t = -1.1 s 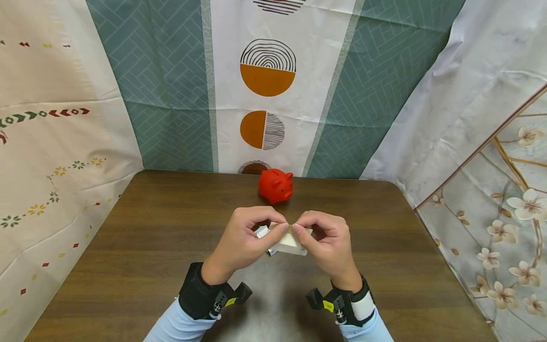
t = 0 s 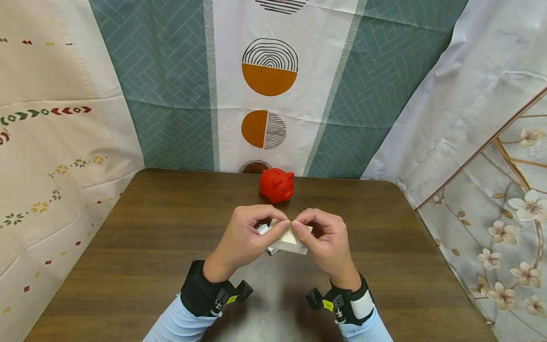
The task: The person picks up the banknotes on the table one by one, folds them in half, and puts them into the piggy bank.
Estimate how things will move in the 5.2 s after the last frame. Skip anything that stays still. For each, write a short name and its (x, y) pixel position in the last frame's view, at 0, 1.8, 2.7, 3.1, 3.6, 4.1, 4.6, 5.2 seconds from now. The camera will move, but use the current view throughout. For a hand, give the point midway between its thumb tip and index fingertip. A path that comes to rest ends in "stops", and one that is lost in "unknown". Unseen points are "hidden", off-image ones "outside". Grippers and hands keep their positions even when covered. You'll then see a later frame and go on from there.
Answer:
pink and tan banknote: (289, 238) (285, 216) (291, 211) (294, 212) (294, 214) (298, 219) (297, 233) (294, 228)
left hand: (285, 225) (273, 209) (273, 206) (274, 208) (275, 212) (275, 216) (274, 226) unknown
right hand: (291, 226) (308, 212) (303, 209) (305, 209) (305, 211) (313, 219) (315, 228) (308, 224)

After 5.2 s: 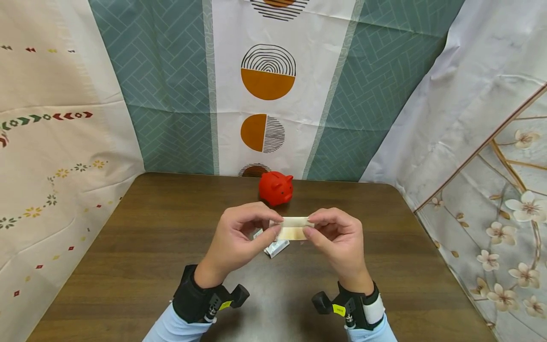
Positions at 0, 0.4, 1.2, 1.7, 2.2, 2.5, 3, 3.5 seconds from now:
pink and tan banknote: (292, 229) (290, 237) (290, 238) (291, 232) (292, 230) (293, 229) (294, 207) (292, 224)
right hand: (306, 224) (289, 231) (291, 230) (298, 225) (302, 223) (304, 219) (294, 214) (293, 225)

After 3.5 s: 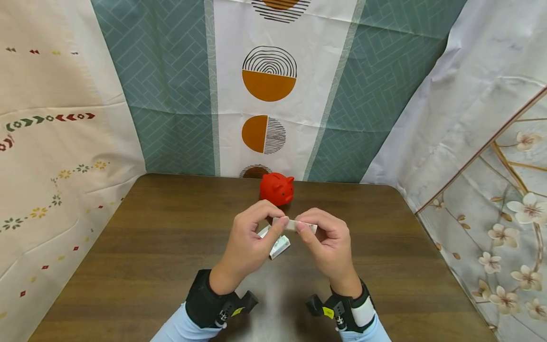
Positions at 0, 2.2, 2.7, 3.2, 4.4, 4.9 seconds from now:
pink and tan banknote: (292, 225) (291, 224) (292, 210) (295, 231) (297, 235) (299, 234)
right hand: (293, 226) (303, 221) (295, 206) (298, 226) (303, 228) (309, 226)

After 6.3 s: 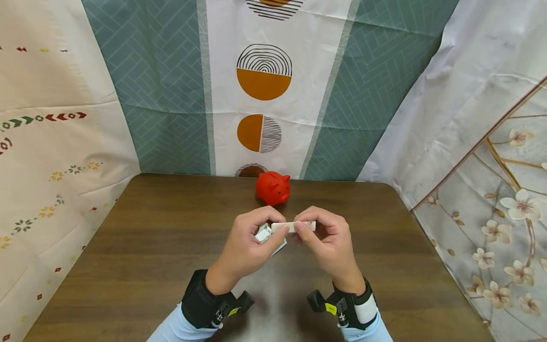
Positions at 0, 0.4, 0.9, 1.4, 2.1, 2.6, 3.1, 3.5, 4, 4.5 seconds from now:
pink and tan banknote: (292, 227) (290, 231) (291, 230) (291, 226) (294, 217) (299, 228) (290, 239) (290, 240) (291, 236) (292, 232)
right hand: (292, 227) (289, 231) (294, 229) (300, 224) (301, 209) (294, 225) (290, 233) (290, 233) (295, 231) (300, 226)

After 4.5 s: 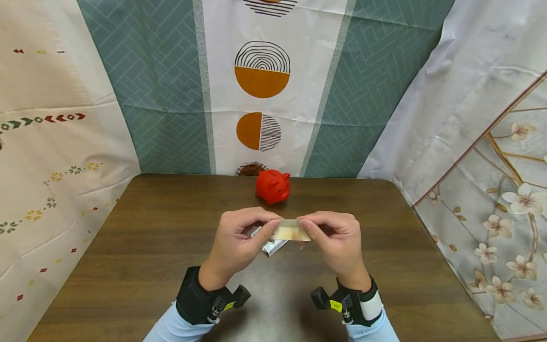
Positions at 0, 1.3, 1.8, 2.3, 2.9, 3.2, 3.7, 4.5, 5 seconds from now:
right hand: (298, 223) (299, 225) (286, 230) (289, 227) (297, 223) (298, 222) (292, 226) (291, 224) (297, 220)

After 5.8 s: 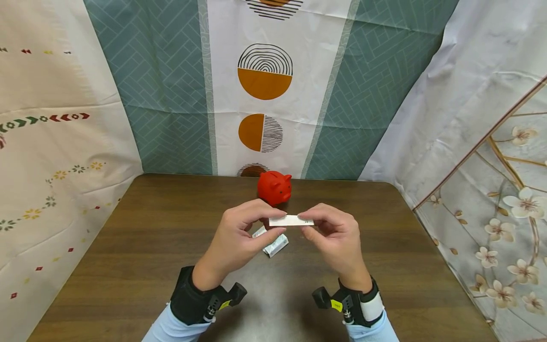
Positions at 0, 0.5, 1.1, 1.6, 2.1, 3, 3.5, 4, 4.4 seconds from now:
left hand: (280, 224) (285, 228) (282, 228) (276, 225) (280, 223) (280, 222) (281, 225) (269, 216) (272, 217)

